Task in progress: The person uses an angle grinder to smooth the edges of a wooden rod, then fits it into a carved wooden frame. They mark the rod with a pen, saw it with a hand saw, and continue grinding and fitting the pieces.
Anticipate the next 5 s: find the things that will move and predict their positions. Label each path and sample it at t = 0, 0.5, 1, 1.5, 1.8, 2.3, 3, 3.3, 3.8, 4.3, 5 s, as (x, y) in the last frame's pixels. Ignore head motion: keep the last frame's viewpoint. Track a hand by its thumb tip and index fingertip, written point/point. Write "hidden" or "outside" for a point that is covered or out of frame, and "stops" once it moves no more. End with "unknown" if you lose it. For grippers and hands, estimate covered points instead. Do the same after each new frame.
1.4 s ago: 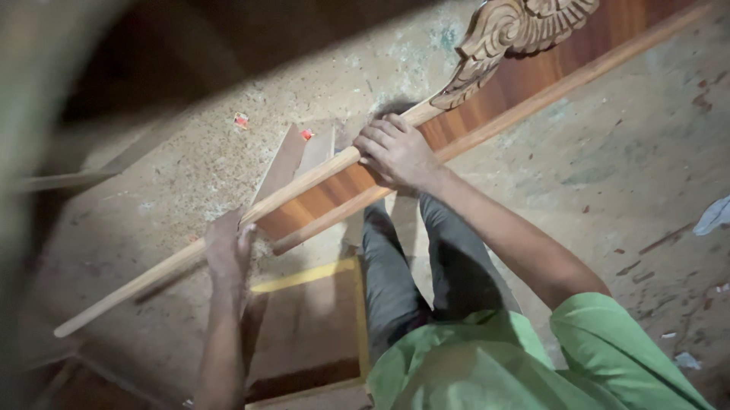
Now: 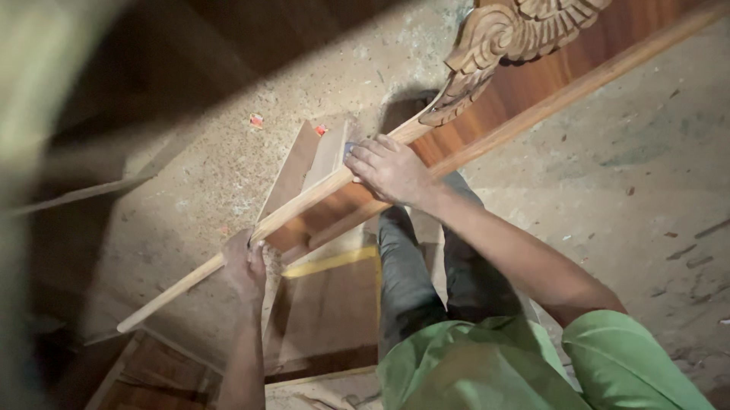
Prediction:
long light wooden rod: (274, 221) (274, 227) (395, 337) outside hidden hidden hidden hidden hidden hidden hidden
left hand: (261, 240)/(250, 230) (259, 241)/(250, 224) (324, 278)/(318, 255) outside unknown
right hand: (357, 178)/(348, 157) (358, 181)/(353, 161) (527, 267)/(528, 244) outside outside unknown

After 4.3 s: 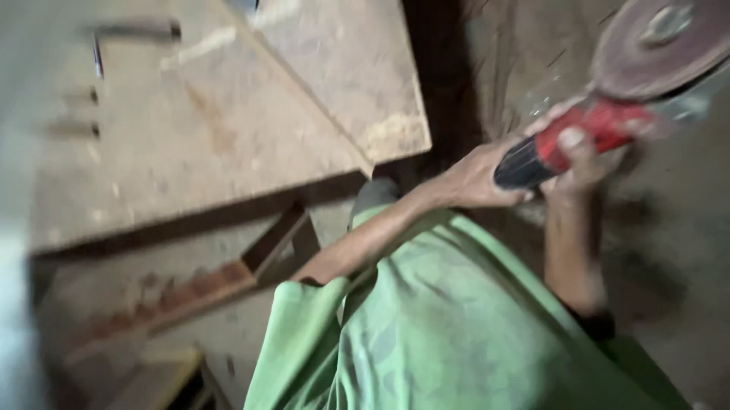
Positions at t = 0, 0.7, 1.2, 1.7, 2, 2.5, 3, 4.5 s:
long light wooden rod: (282, 68) (309, 106) (320, 32) (344, 24) (346, 22) (343, 23) stops
red angle grinder: (599, 123) (564, 99) (555, 131) (493, 148) (484, 149) stops
left hand: (524, 202)/(532, 148) (429, 179)/(425, 152) (407, 112)/(412, 89) (423, 98)/(422, 76) stops
right hand: (563, 133)/(584, 94) (544, 102)/(568, 77) (533, 137)/(547, 115) (481, 161)/(479, 152) (474, 163)/(469, 148) (471, 164)/(467, 152) (473, 164)/(467, 149) (475, 163)/(473, 149)

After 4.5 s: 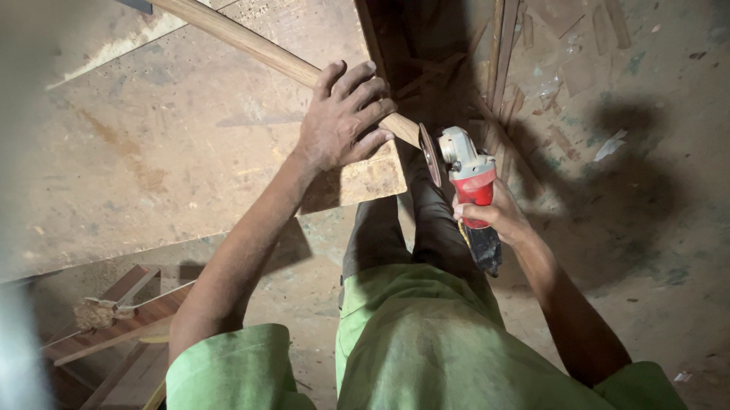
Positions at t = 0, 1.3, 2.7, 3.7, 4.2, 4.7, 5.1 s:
red angle grinder: (473, 194) (474, 194) (486, 187) (489, 182) (490, 179) (493, 178) (497, 180)
right hand: (460, 210)/(458, 188) (462, 210)/(458, 188) (478, 208)/(469, 188) (483, 204)/(470, 183) (484, 201)/(474, 173) (484, 201)/(474, 174) (495, 203)/(480, 172)

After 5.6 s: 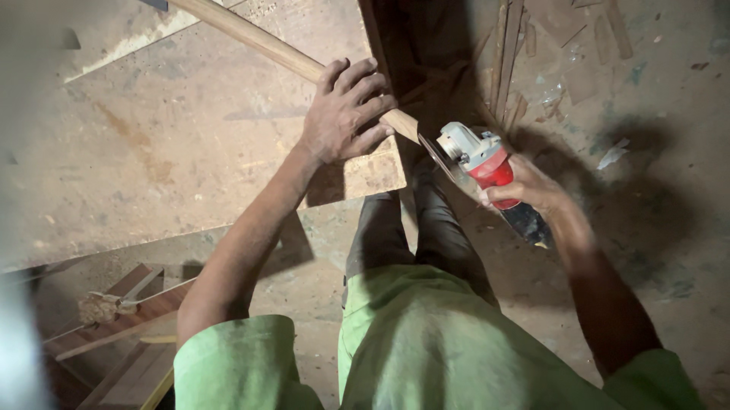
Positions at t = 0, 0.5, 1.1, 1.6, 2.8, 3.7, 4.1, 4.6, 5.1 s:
long light wooden rod: (265, 43) (269, 46) (269, 45) (270, 46) (249, 41) (274, 69) stops
red angle grinder: (493, 173) (498, 169) (501, 167) (501, 163) (533, 178) (488, 194) stops
left hand: (394, 130)/(390, 100) (395, 130)/(390, 101) (395, 130)/(390, 100) (395, 129)/(388, 101) (385, 144)/(389, 116) (382, 149)/(385, 125) stops
right hand: (489, 195)/(478, 172) (498, 194)/(483, 171) (499, 190)/(484, 168) (500, 187)/(486, 166) (516, 197)/(513, 177) (481, 211)/(470, 196) stops

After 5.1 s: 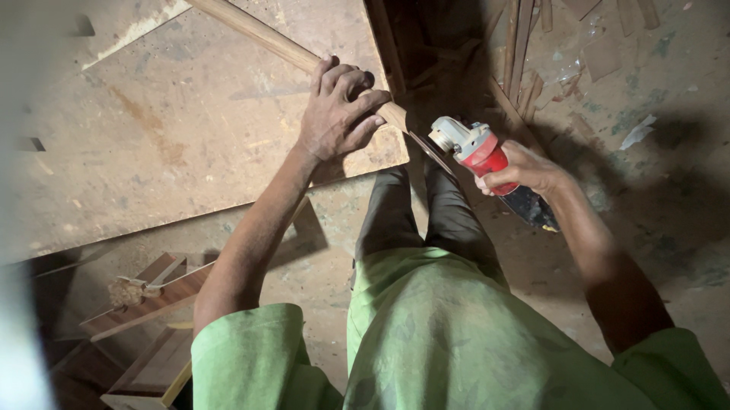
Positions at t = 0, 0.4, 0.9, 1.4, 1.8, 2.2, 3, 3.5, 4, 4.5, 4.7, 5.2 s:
long light wooden rod: (270, 39) (270, 39) (259, 36) (225, 121) (225, 121) (225, 121) (192, 132) (171, 213) (178, 403) outside outside outside
red angle grinder: (488, 163) (488, 164) (502, 171) (541, 157) (429, 185) (338, 169) (293, 53) (199, 161) hidden hidden hidden hidden
left hand: (382, 120)/(385, 97) (380, 118)/(385, 96) (381, 123)/(383, 100) (447, 253)/(451, 208) (410, 248)/(405, 207) (398, 219)/(382, 185) (296, 179)/(261, 176) (292, 277)/(292, 275) (294, 409)/(288, 407) outside outside outside
right hand: (485, 186)/(474, 175) (484, 186)/(475, 175) (494, 188)/(486, 174) (525, 157)/(523, 114) (435, 170)/(427, 157) (344, 157)/(350, 118) (308, 75)/(313, 5) (263, 235)/(254, 214) outside outside outside outside

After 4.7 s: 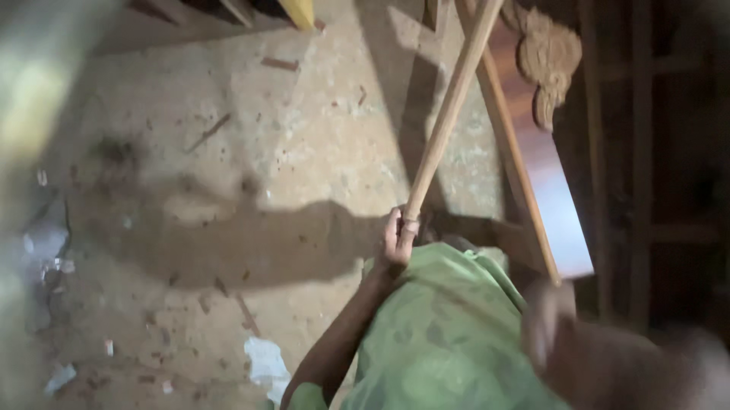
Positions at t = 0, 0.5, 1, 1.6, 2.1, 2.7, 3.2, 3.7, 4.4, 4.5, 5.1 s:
long light wooden rod: (462, 77) outside outside outside outside outside outside outside outside outside outside
left hand: (413, 226)/(411, 215) outside outside outside outside stops
right hand: (470, 221)/(505, 177) outside outside outside outside outside outside outside outside outside outside

